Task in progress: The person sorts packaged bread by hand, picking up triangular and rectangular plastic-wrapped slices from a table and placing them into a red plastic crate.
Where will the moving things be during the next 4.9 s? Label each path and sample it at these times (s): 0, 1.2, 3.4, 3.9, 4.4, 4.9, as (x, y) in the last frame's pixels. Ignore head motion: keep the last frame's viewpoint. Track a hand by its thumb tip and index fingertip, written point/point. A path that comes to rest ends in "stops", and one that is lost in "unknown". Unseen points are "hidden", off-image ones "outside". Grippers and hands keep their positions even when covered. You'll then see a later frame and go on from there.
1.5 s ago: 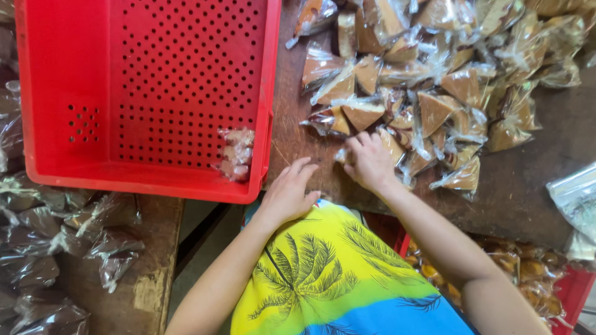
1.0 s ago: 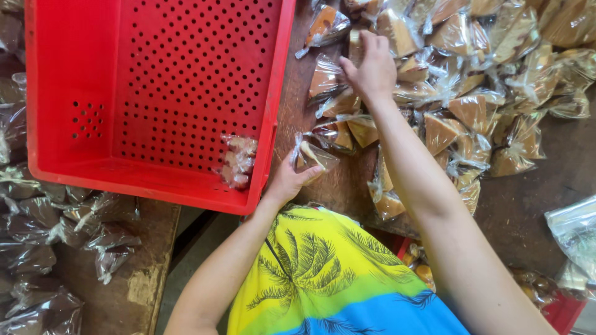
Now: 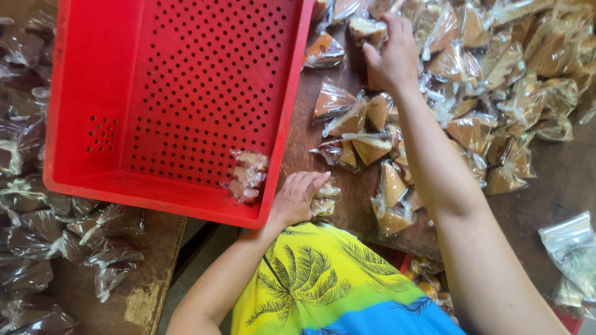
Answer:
red plastic crate: (179, 93) (179, 93) (179, 93) (141, 59) (167, 70) (167, 70)
wrapped bread slice: (322, 207) (354, 228) (243, 123) stops
wrapped bread slice: (326, 190) (354, 209) (259, 104) (245, 103) stops
wrapped bread slice: (367, 30) (346, 185) (265, 87) (250, 87) stops
wrapped bread slice: hidden hidden hidden hidden (422, 40) (319, 188)
left hand: (311, 202)/(329, 173) (355, 245)/(355, 198) (257, 75)/(260, 79) (57, 72)/(41, 59) (261, 193)/(234, 177) (327, 201)/(321, 156)
right hand: (369, 44)/(383, 25) (349, 80)/(354, 63) unknown

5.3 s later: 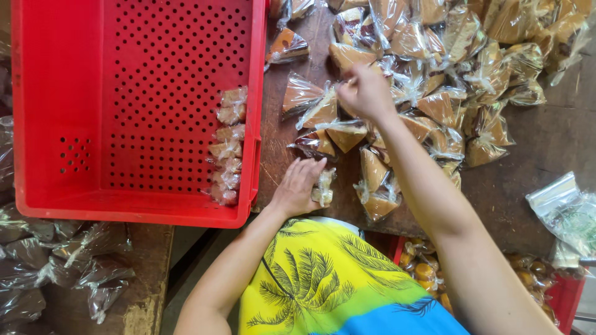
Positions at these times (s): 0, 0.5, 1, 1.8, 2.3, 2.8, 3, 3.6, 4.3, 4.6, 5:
wrapped bread slice: (323, 188) (312, 191) (312, 211) (147, 111) (211, 56) (211, 51) stops
wrapped triangular bread slice: (349, 60) (355, 79) (314, 180) (165, 84) (224, 48) (237, 57) (241, 60) hidden hidden hidden hidden
wrapped bread slice: hidden hidden hidden (161, 47) (231, 33) (240, 46) (244, 51) hidden hidden hidden hidden
wrapped marbled bread slice: (352, 28) (352, 28) (352, 28) (320, 33) outside (242, 20) (237, 35) (216, 26) stops
wrapped bread slice: hidden hidden hidden hidden hidden hidden hidden hidden (334, 20) (314, 47) (309, 78)
left hand: (326, 205)/(320, 159) (314, 202)/(312, 172) (303, 218)/(312, 196) (226, 141)/(174, 90) (233, 73)/(224, 36) (204, 11)/(215, 12) (230, 25)/(242, 36) (300, 42)/(293, 31) (320, 102)/(313, 79) (312, 100)/(313, 79) (324, 101)/(304, 56)
right hand: (336, 93)/(344, 77) (361, 93)/(359, 74) (320, 173)/(318, 161) (325, 53)/(335, 32) outside (209, 29)/(199, 20) (277, 3)/outside (344, 63)/(351, 45) (342, 40)/(340, 14) (333, 48)/(327, 35) (330, 5)/outside

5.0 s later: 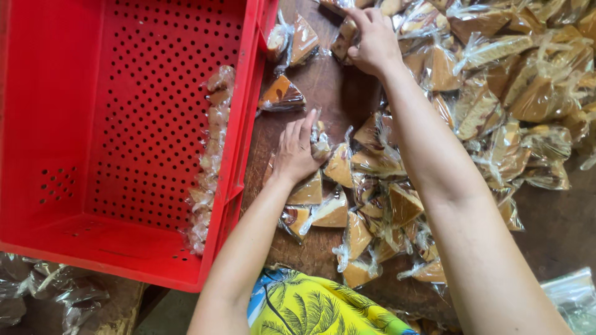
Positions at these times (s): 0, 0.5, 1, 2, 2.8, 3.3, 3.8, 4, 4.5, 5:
wrapped bread slice: (320, 149) (313, 154) (326, 153) (198, 11) (224, 31) hidden hidden hidden hidden hidden
wrapped bread slice: (318, 131) (313, 139) (322, 134) outside (245, 40) hidden hidden hidden hidden hidden
wrapped bread slice: (346, 39) (324, 71) (327, 113) outside (246, 20) hidden hidden hidden hidden hidden
wrapped marbled bread slice: hidden hidden hidden (311, 34) outside (259, 0) outside outside outside outside
wrapped triangular bread slice: hidden hidden hidden hidden hidden hidden hidden hidden (253, 125) (296, 108)
wrapped triangular bread slice: hidden hidden hidden hidden hidden hidden hidden hidden (345, 58) (323, 129)
left hand: (332, 154)/(314, 109) (321, 162)/(308, 129) (318, 162)/(328, 135) (224, 31)/outside outside outside/(264, 5) outside outside (184, 174)/(188, 145) (296, 131)/(278, 103)
right hand: (354, 47)/(350, 11) (319, 81)/(323, 65) (327, 59)/(318, 41) (331, 30)/(335, 7) outside unknown

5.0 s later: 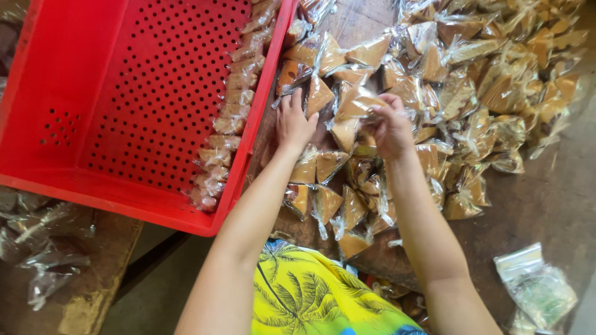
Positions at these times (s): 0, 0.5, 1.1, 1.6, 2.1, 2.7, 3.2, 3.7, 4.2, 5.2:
wrapped triangular bread slice: (319, 95) (303, 141) (318, 134) (322, 125) (301, 111) outside outside outside outside hidden
wrapped triangular bread slice: (354, 102) (333, 116) (302, 112) (318, 109) (299, 80) outside outside outside outside hidden
wrapped triangular bread slice: (353, 76) (353, 76) (350, 72) (340, 102) hidden hidden hidden hidden hidden hidden
wrapped marbled bread slice: hidden hidden hidden (360, 86) (369, 149) (382, 238) (335, 249) (328, 209) (186, 129) (171, 207)
left hand: (318, 115)/(304, 89) (310, 140)/(302, 131) (311, 145)/(320, 107) (314, 126)/(315, 97) (306, 139)/(274, 60) outside outside (278, 70)/(288, 29) (189, 145)/(188, 93) (131, 191)/(147, 145)
right hand: (377, 106)/(381, 98) (356, 115)/(350, 120) (343, 84)/(349, 68) (354, 96)/(369, 89) (347, 107)/(356, 101) (378, 244)/(388, 239) (342, 254)/(349, 243) (343, 207)/(336, 184) (282, 145)/(295, 133) (183, 185)/(173, 168)

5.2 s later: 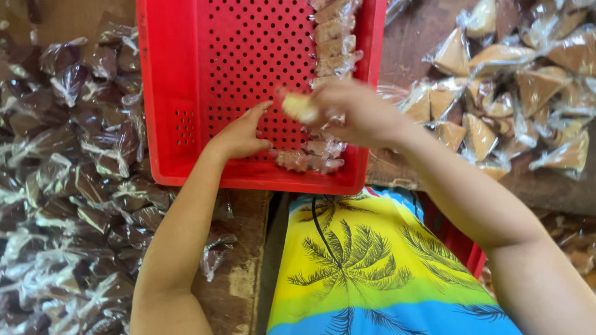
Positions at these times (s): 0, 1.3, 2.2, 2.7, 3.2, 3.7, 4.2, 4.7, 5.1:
wrapped bread slice: (299, 107) (309, 147) stops
wrapped bread slice: hidden hidden (434, 172) (472, 142) (421, 162) (423, 174) (419, 171) (426, 187) (435, 186)
wrapped bread slice: (501, 58) (501, 58) (501, 58) (504, 43) (419, 140) (423, 149) (419, 149) (427, 173) (432, 168)
wrapped bread slice: hidden hidden hidden hidden hidden outside outside (434, 147) (435, 148)
left hand: (272, 149)/(270, 105) (336, 96)/(335, 78) (432, 176)/(456, 141) (455, 147)/(472, 129) (426, 171)/(431, 146) (423, 173)/(436, 140) (416, 175)/(429, 140) (429, 187)/(434, 164) (440, 193)/(438, 165)
right hand: (330, 128)/(319, 114) (475, 128)/(474, 110) (437, 165)/(437, 161) (518, 59)/(524, 32) (428, 150)/(429, 134) (527, 18)/outside outside (441, 144)/(438, 133) outside

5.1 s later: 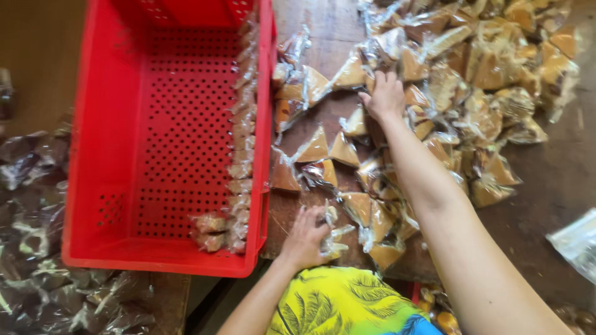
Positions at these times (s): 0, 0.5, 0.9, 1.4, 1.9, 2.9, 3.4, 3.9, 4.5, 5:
wrapped bread slice: (332, 251) (246, 231) (220, 198) (217, 206) stops
wrapped bread slice: (332, 234) (232, 201) (216, 180) (209, 186) hidden hidden hidden (218, 194) stops
wrapped bread slice: (328, 216) (240, 161) (218, 165) (212, 173) hidden hidden hidden (220, 178) stops
wrapped marbled bread slice: (377, 82) (399, 112) (272, 163) (206, 157) (218, 170) (224, 159) stops
wrapped bread slice: hidden hidden hidden hidden hidden outside (363, 32) (351, 175) (323, 161) (326, 197)
wrapped bread slice: hidden hidden hidden hidden hidden hidden hidden (402, 73) (360, 85) (316, 174)
left hand: (334, 258)/(330, 231) (260, 239)/(246, 179) (224, 214)/(223, 175) (197, 152)/(200, 149) (217, 157)/(231, 154) (310, 185)/(310, 156) (362, 141)/(357, 126) (354, 176)/(353, 145) (334, 169)/(318, 155) (323, 206)/(319, 188)
right hand: (357, 96)/(373, 74) (452, 110)/(419, 117) (282, 175)/(286, 157) (218, 167)/(216, 159) (208, 185)/(220, 155) outside (360, 41)/(371, 24) (332, 164)/(324, 162) (369, 86)/(361, 73) (318, 176)/(325, 170)

